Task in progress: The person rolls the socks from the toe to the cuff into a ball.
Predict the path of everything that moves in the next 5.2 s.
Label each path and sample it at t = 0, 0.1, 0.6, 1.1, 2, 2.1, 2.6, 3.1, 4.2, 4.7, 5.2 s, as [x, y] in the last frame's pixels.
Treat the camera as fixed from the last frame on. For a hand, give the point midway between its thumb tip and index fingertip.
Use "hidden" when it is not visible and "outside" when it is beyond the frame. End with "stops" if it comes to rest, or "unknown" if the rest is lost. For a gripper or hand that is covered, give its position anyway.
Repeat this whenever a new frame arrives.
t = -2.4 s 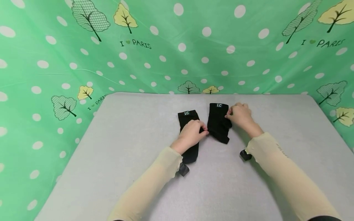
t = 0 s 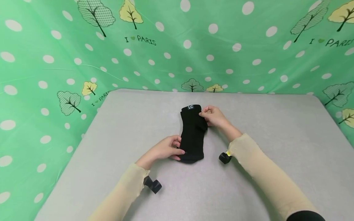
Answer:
left hand: [182, 149] [181, 149] [176, 142] [183, 148] [181, 155] [180, 156] [179, 157] [180, 153] [179, 148] [178, 151] [177, 151]
right hand: [199, 114] [200, 115] [203, 117] [205, 125] [195, 154] [195, 156] [194, 159] [194, 157] [198, 151] [199, 153] [198, 156]

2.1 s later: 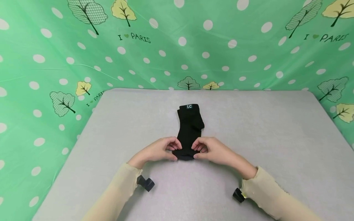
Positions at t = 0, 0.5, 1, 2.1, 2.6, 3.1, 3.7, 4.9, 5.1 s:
black ankle sock: [187, 134] [187, 134] [186, 133] [187, 132] [187, 132] [186, 132] [186, 131] [185, 127] [185, 127]
left hand: [177, 155] [176, 156] [176, 152] [176, 147] [175, 150] [174, 150] [175, 146] [175, 137] [174, 137]
right hand: [192, 155] [191, 158] [191, 155] [195, 149] [196, 152] [195, 154] [196, 150] [197, 141] [197, 140]

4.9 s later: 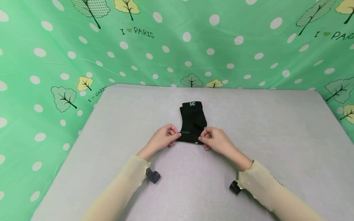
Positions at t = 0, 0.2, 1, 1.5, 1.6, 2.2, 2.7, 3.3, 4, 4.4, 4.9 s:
left hand: [177, 136] [177, 135] [179, 140] [180, 137] [180, 136] [182, 134] [182, 132] [184, 132] [184, 130] [184, 128] [184, 125]
right hand: [199, 140] [200, 139] [196, 141] [196, 139] [196, 138] [198, 135] [198, 134] [198, 134] [200, 132] [199, 130] [199, 129]

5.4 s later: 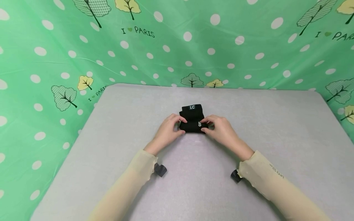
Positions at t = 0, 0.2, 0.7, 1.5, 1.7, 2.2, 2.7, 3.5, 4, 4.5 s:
black ankle sock: [190, 123] [190, 122] [191, 122] [195, 127] [196, 126] [195, 124] [195, 123] [196, 121] stops
left hand: [184, 127] [184, 127] [184, 127] [186, 126] [186, 126] [187, 123] [187, 120] [186, 117] [192, 120] [190, 118]
right hand: [199, 126] [199, 126] [199, 126] [201, 126] [201, 125] [201, 122] stops

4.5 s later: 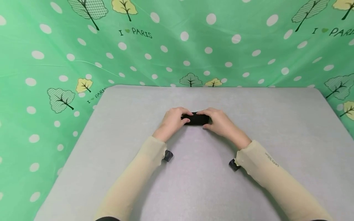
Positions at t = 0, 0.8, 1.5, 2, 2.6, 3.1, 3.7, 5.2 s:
black ankle sock: [196, 119] [200, 122] [199, 121] [203, 121] [202, 123] [206, 123] [204, 123] [207, 131]
black ankle sock: [196, 119] [200, 122] [199, 121] [203, 121] [202, 123] [206, 123] [204, 123] [207, 131]
left hand: [189, 117] [197, 121] [196, 121] [200, 120] [197, 121] [203, 120] [201, 119] [205, 129]
right hand: [198, 120] [200, 119] [210, 124] stops

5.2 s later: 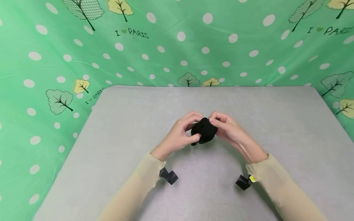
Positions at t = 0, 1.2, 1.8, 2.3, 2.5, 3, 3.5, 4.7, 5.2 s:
black ankle sock: [204, 131] [197, 123] [194, 117] [194, 117] [195, 117] [194, 117] [189, 118] [194, 112] [195, 112]
black ankle sock: [204, 131] [197, 123] [194, 117] [194, 117] [195, 117] [194, 117] [189, 118] [194, 112] [195, 112]
left hand: [202, 129] [193, 118] [186, 112] [188, 111] [189, 113] [191, 115] [186, 116] [189, 112] [189, 112]
right hand: [209, 123] [203, 134] [205, 132] [200, 127] [201, 125] [202, 124] [198, 130] [204, 123] [203, 125]

